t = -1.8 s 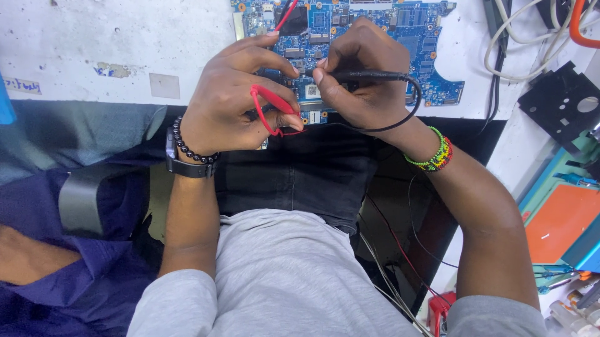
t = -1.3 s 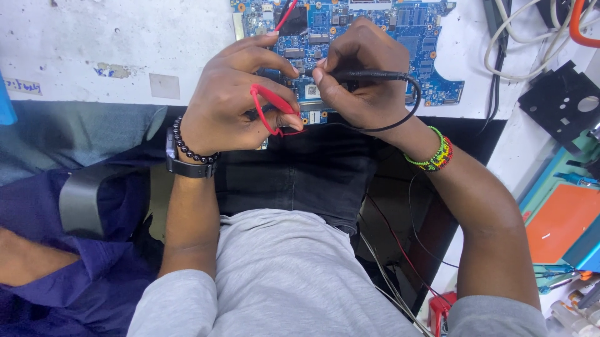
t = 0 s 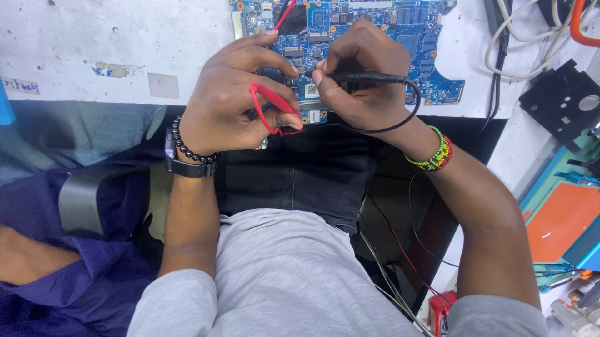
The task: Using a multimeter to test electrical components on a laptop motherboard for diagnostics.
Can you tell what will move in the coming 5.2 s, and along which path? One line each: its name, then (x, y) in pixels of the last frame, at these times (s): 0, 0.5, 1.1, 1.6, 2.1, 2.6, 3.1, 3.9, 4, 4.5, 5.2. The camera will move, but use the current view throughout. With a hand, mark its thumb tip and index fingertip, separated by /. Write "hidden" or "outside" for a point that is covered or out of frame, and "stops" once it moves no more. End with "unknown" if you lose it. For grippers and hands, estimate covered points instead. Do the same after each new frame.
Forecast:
red multimeter probe: (275, 98) (274, 99) (274, 99) (274, 99) (274, 99) (274, 98) (279, 98) (286, 94) stops
right hand: (315, 67)/(329, 67) (314, 67)/(328, 67) (314, 68)/(329, 66) (314, 68)/(329, 68) (315, 68)/(329, 68) (314, 69)/(329, 67) (315, 64)/(332, 69) (324, 60)/(343, 60) stops

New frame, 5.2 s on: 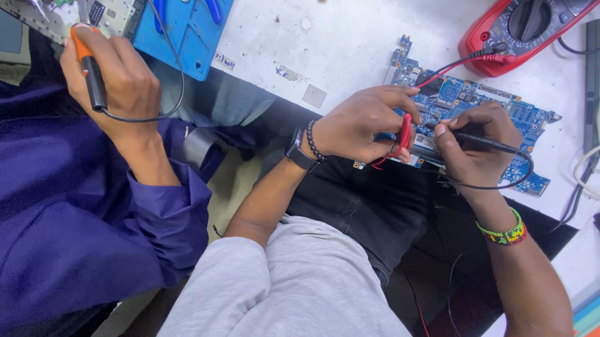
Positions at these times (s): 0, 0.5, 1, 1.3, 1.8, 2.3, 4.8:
red multimeter probe: (406, 132) (405, 132) (403, 132) (400, 134) (400, 135) (400, 133) (342, 64)
left hand: (410, 152)/(407, 147) (407, 149)/(405, 148) (415, 161)/(412, 146) (413, 156)/(411, 145) (414, 154)/(413, 144) (417, 156)/(412, 144) (362, 76)/(368, 73)

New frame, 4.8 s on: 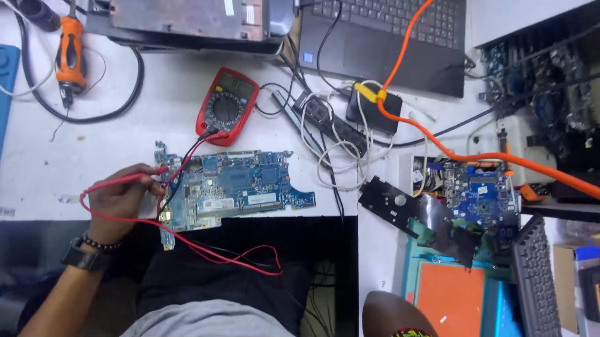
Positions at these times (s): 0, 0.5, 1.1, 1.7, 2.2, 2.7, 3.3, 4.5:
red multimeter probe: (127, 180) (139, 196) (152, 193) (152, 190) (164, 205) (136, 203) (134, 214) (145, 205)
black multimeter probe: hidden hidden (283, 160) (269, 169) (270, 156) (259, 170) (239, 186) (218, 189)
left hand: (150, 181)/(157, 177) (159, 193)/(166, 190) (176, 195)/(173, 185) (178, 180)/(171, 173) (185, 202)/(185, 196) (154, 201)/(154, 190) (162, 213)/(159, 203) (173, 203)/(170, 198)

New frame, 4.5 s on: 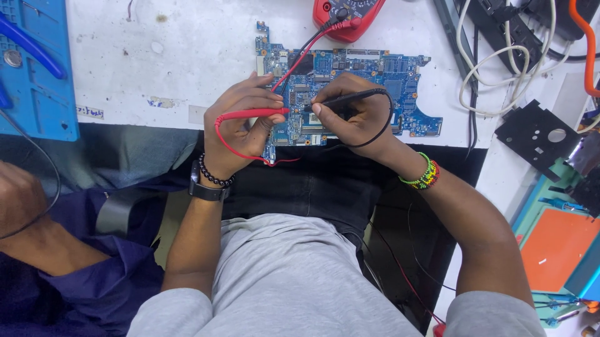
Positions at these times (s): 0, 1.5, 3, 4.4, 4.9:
black multimeter probe: (342, 101) (347, 102) (352, 100) (353, 101) (390, 79)
right hand: (313, 103)/(315, 101) (315, 105)/(316, 105) (324, 100)/(323, 100) (324, 99)/(324, 101) (352, 82)/(365, 68)

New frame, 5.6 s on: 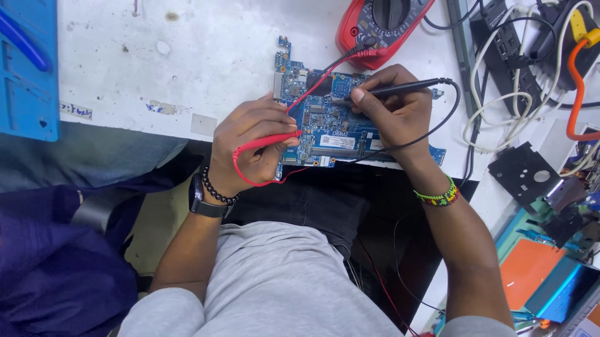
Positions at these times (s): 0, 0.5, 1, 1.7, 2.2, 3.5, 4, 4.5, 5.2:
black multimeter probe: (394, 90) (394, 95) (385, 100) (385, 102) (382, 102) (379, 105) (379, 103) (381, 104) (386, 101)
right hand: (356, 91)/(363, 90) (359, 88)/(366, 87) (349, 93)/(356, 93) (347, 94)/(355, 94) (346, 94)/(354, 93) (345, 95)/(351, 95) (347, 95)/(351, 96) (347, 95)/(352, 95) (350, 94)/(358, 93)

